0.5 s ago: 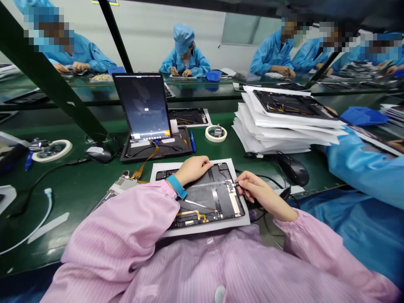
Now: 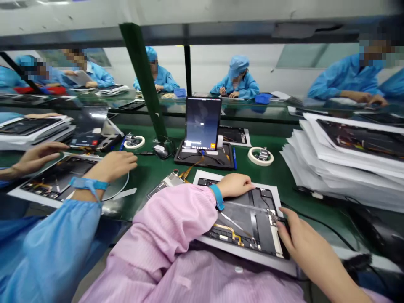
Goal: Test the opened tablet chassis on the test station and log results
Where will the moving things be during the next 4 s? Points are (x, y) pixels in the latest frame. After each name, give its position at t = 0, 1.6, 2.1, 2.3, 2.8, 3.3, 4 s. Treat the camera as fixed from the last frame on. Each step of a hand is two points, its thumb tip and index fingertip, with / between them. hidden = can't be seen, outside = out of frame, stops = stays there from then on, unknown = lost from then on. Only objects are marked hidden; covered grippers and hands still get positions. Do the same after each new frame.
black USB adapter cable: (316, 221) (314, 223) (314, 223) (314, 223) (324, 226) (318, 222) (320, 222)

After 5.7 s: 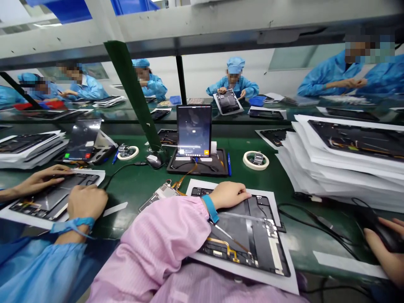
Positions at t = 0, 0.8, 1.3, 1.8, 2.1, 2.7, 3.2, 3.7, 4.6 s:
opened tablet chassis on white foam sheet: (240, 229) (240, 229) (240, 229) (240, 229) (240, 229) (240, 229) (227, 223) (225, 224) (223, 225)
blue pen: (229, 164) (229, 164) (229, 164) (229, 164) (231, 171) (298, 213) (298, 220) (281, 205) (230, 171)
black USB adapter cable: (306, 221) (306, 221) (329, 228) (300, 214) stops
left hand: (253, 195)/(244, 197) (252, 196)/(244, 197) (252, 197)/(244, 198) (236, 169)/(233, 167) (177, 149)/(175, 144) (210, 175)/(204, 172) (216, 215)/(207, 213) (207, 211)/(207, 214) (211, 204)/(211, 208)

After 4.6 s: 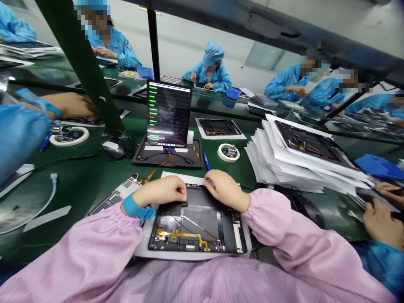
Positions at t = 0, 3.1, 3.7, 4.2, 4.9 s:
opened tablet chassis on white foam sheet: (197, 219) hidden (205, 121) stops
opened tablet chassis on white foam sheet: (312, 145) (261, 144) (201, 206) stops
left hand: (186, 198)/(185, 202) (161, 146)/(161, 144) (185, 190)/(186, 192) (182, 194)/(186, 197) (187, 196)/(188, 198)
right hand: (205, 183)/(206, 183) (298, 166)/(289, 157) (205, 201)/(205, 199) (190, 195)/(192, 196) (190, 195)/(192, 196)

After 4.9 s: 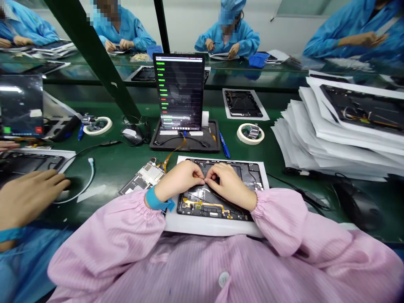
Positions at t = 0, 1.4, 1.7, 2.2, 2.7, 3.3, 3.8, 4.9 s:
opened tablet chassis on white foam sheet: (220, 190) (220, 190) (220, 190) (220, 190) (220, 190) (220, 190) (217, 202) (224, 205)
black charging cable: hidden hidden hidden hidden hidden hidden (274, 184) (270, 200)
orange flex ribbon cable: (166, 165) (167, 162) (167, 162) (166, 159) (189, 164) stops
left hand: (204, 181)/(204, 183) (200, 177)/(202, 180) (200, 179)/(202, 181) (204, 179)/(203, 182) (198, 129)/(194, 114) (233, 166)/(224, 165) (241, 169)/(226, 172) (247, 169)/(236, 176)
right hand: (207, 180)/(209, 181) (206, 180)/(209, 181) (206, 180)/(209, 180) (208, 179)/(209, 180) (251, 170)/(244, 163) (259, 197)/(264, 200) (273, 187)/(275, 191) (276, 202)/(266, 200)

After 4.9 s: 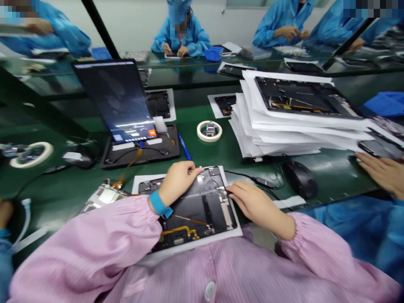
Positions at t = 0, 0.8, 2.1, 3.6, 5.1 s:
black USB adapter cable: (246, 176) (246, 176) (246, 176) hidden (275, 189)
black charging cable: (230, 193) (242, 192) (230, 195) hidden hidden
left hand: (205, 168)/(197, 177) (201, 172)/(199, 176) (202, 171)/(201, 173) (123, 139)/(117, 129) (193, 168)/(190, 170)
right hand: (234, 193)/(227, 193) (239, 196)/(231, 190) (233, 200)/(224, 196) (226, 160)/(223, 150) (231, 187)/(234, 188)

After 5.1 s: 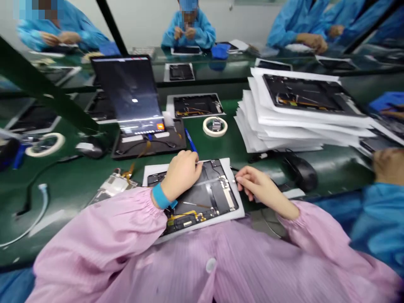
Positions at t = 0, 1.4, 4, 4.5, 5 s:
opened tablet chassis on white foam sheet: (194, 196) (197, 201) (204, 197) (198, 200) (196, 201)
black USB adapter cable: (278, 182) (273, 183) (257, 176) (267, 179) (259, 176)
left hand: (200, 162)/(197, 164) (208, 163)/(200, 170) (211, 160)/(203, 166) (209, 162)/(201, 169) (208, 164)/(200, 171)

